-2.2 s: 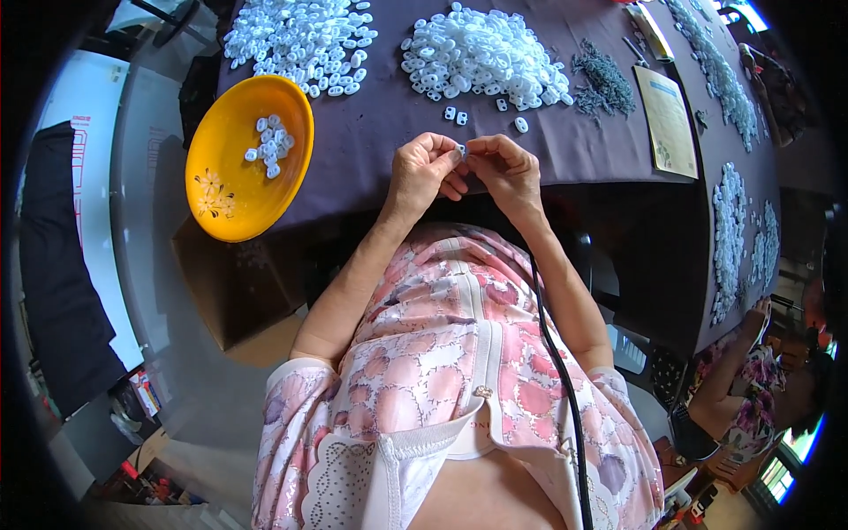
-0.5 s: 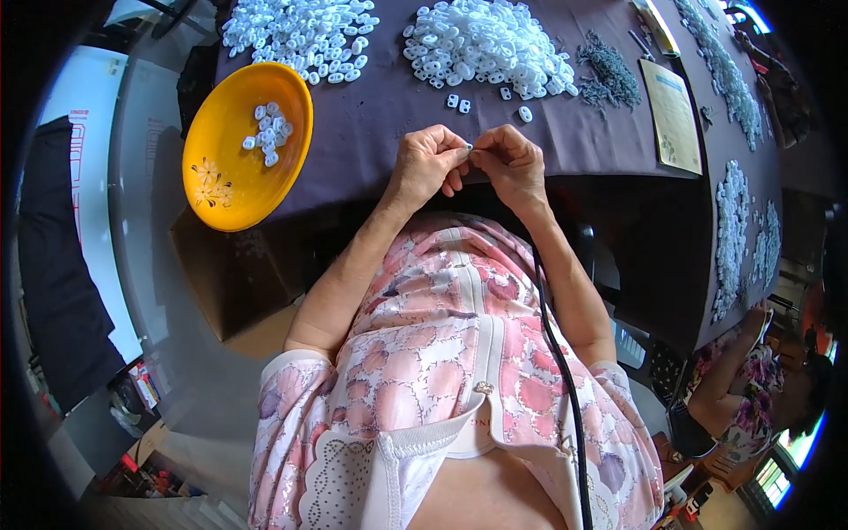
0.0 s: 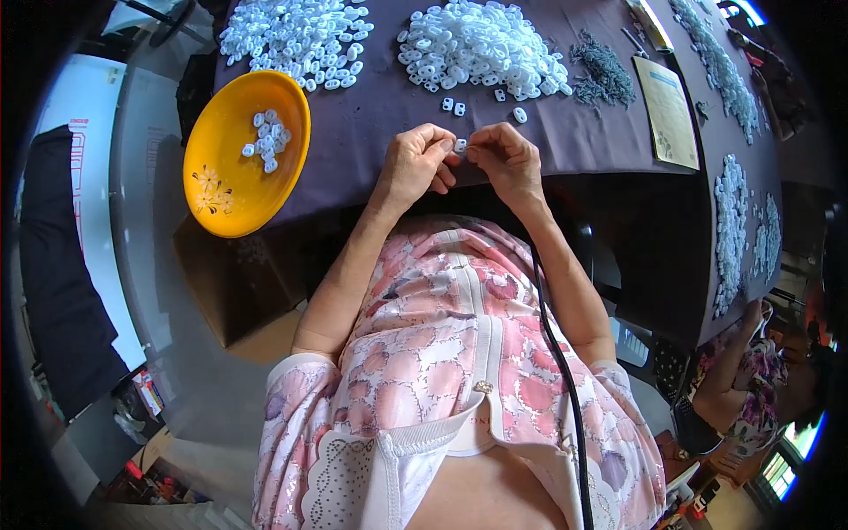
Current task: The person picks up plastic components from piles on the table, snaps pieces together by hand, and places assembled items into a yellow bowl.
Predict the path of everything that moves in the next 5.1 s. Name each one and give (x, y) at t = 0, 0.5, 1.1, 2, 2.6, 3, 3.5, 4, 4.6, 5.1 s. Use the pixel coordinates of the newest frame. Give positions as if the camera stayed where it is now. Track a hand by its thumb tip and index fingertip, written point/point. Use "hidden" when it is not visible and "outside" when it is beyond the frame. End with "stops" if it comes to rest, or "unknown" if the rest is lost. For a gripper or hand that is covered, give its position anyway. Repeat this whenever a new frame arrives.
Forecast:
white oval plastic shell: (519, 115) (519, 115) (508, 122) (489, 132) (480, 131) (481, 131) (474, 135) (466, 133) hidden hidden
right hand: (472, 150)/(476, 143) (472, 150)/(476, 143) (514, 116)/(520, 110) (490, 136)/(486, 122) (484, 131)/(476, 122) (482, 132)/(475, 123) (477, 136)/(469, 126) (470, 139)/(463, 123) (480, 152)/(467, 136) (481, 153)/(471, 135)

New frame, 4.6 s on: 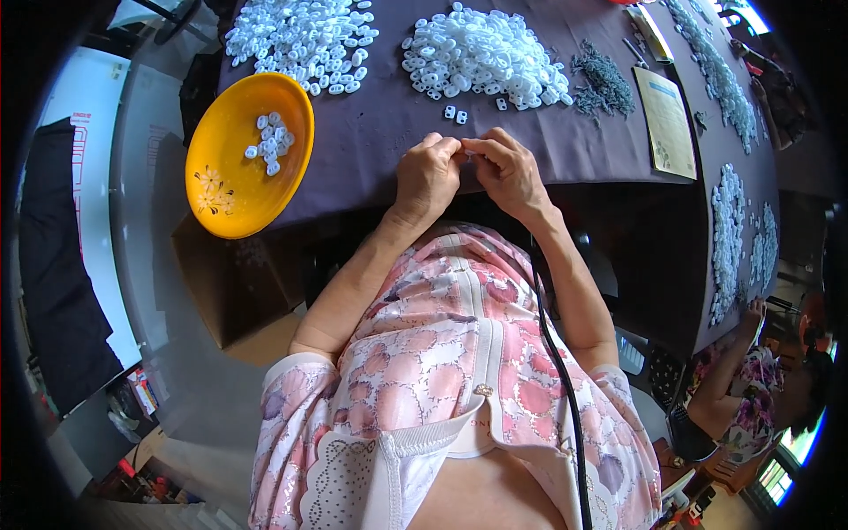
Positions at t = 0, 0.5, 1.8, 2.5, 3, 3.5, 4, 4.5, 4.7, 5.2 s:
left hand: (454, 151)/(457, 146) (471, 150)/(471, 149) (466, 153)/(472, 154) (467, 152)/(468, 158) (467, 150)/(467, 160) (467, 154)/(466, 162) (460, 140)/(467, 153) (469, 153)/(469, 163) (471, 150)/(471, 160) (468, 157)/(464, 165)
right hand: (481, 160)/(468, 144) (482, 161)/(472, 143) (480, 158)/(478, 151) (482, 159)/(479, 154) (479, 158)/(477, 155) (478, 159)/(479, 158) (480, 151)/(479, 145) (484, 148)/(476, 143) (489, 146)/(480, 138) (486, 162)/(478, 151)

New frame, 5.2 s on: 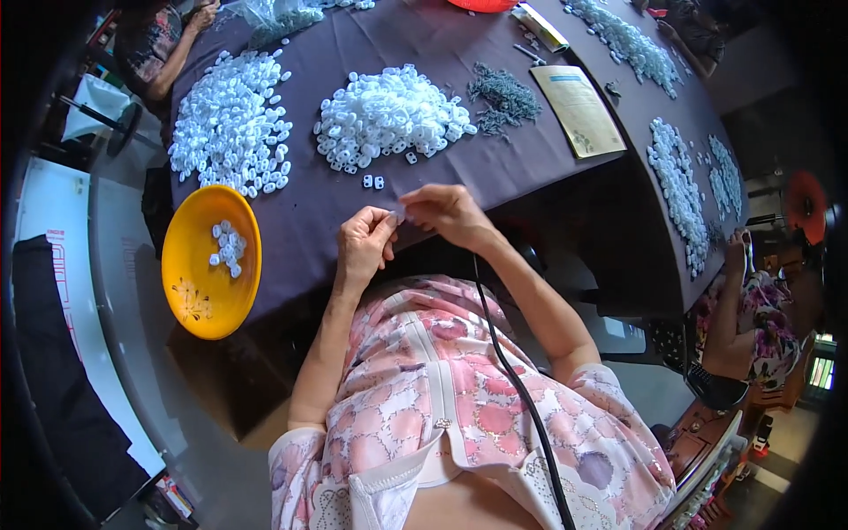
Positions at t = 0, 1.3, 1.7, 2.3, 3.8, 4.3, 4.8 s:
white plastic two-hole insert: (379, 183) (379, 183) (379, 183) (379, 183) hidden (386, 209) (393, 212)
small metal spring: hidden hidden hidden (449, 179) hidden hidden (396, 211)
left hand: (395, 215)/(394, 223) (284, 213)/(283, 218) (394, 185)/(393, 176) (443, 179)/(444, 178) (380, 195)/(375, 193) (384, 209)/(387, 201) (387, 209)/(389, 204)
right hand: (413, 214)/(403, 206) (512, 139)/(510, 134) (495, 153)/(495, 140) (455, 181)/(453, 167) (471, 169)/(467, 161) (394, 209)/(390, 208) (402, 209)/(395, 205)

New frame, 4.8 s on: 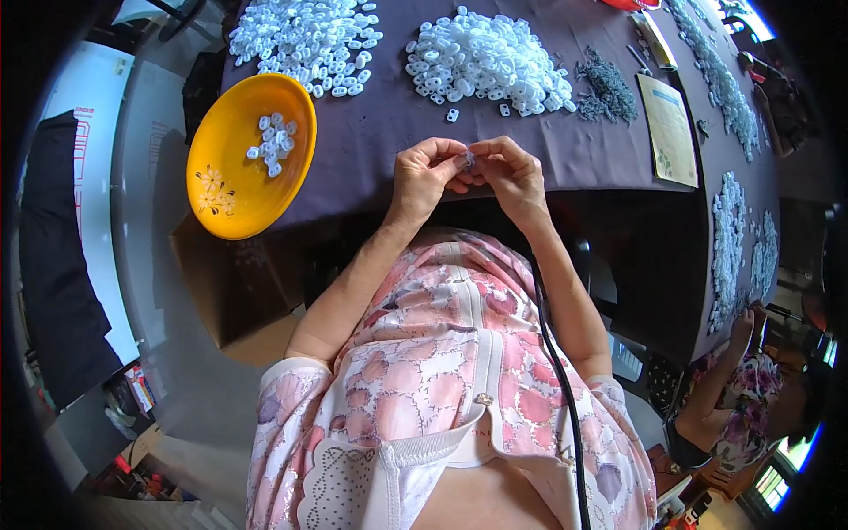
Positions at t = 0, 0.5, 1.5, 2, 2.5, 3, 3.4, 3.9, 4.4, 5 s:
white oval plastic shell: hidden hidden hidden hidden hidden hidden (493, 146) (496, 141) (486, 140) (469, 147)
right hand: (478, 159)/(473, 152) (475, 161)/(473, 154) (502, 146)/(497, 135) (524, 106)/(523, 100) (472, 98)/(472, 85) (491, 107)/(494, 97) (501, 150)/(501, 141) (503, 151)/(506, 137) (491, 147)/(489, 136) (473, 151)/(473, 142)

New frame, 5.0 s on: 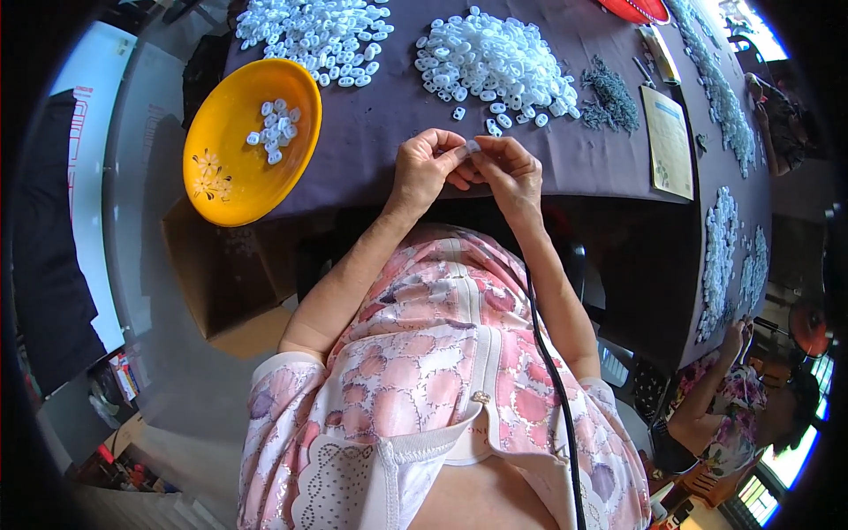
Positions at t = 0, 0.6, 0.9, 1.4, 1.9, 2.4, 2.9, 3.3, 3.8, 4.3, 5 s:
right hand: (477, 150)/(477, 141) (479, 151)/(476, 138) (478, 152)/(475, 138) (475, 155)/(474, 135) (476, 155)/(473, 139) (487, 162)/(479, 152) (490, 162)/(484, 154) (489, 162)/(483, 155) (488, 164)/(481, 155) (480, 172)/(485, 147) (476, 173)/(482, 150)

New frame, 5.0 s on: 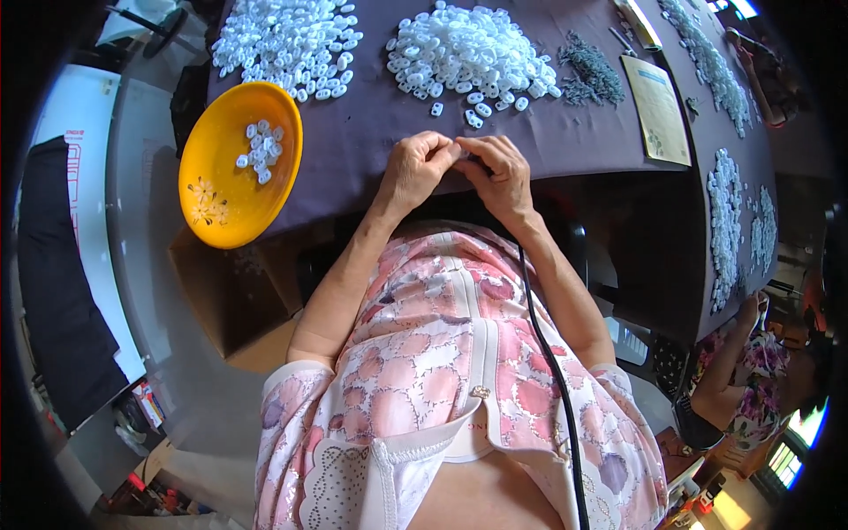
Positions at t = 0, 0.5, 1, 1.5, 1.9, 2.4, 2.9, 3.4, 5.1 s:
white plastic two-hole insert: (460, 151) (332, 139) hidden hidden hidden hidden hidden hidden hidden
white oval plastic shell: (464, 150) (336, 138) hidden hidden hidden hidden hidden hidden hidden
white plastic two-hole insert: (469, 115) (469, 115) (469, 115) (469, 119) (461, 131) (451, 151) (451, 152) (452, 153) (449, 146)
left hand: (456, 147)/(453, 153) (327, 139)/(326, 140) (390, 127)/(390, 123) (469, 123)/(471, 113) (461, 130)/(456, 129) (449, 145)/(451, 141) (450, 146)/(451, 145) (450, 147)/(451, 146) (444, 140)/(446, 138)
right hand: (461, 166)/(463, 143) (534, 114)/(535, 112) (537, 114)/(540, 112) (538, 117)/(538, 110) (526, 124)/(524, 119) (465, 148)/(459, 141) stops

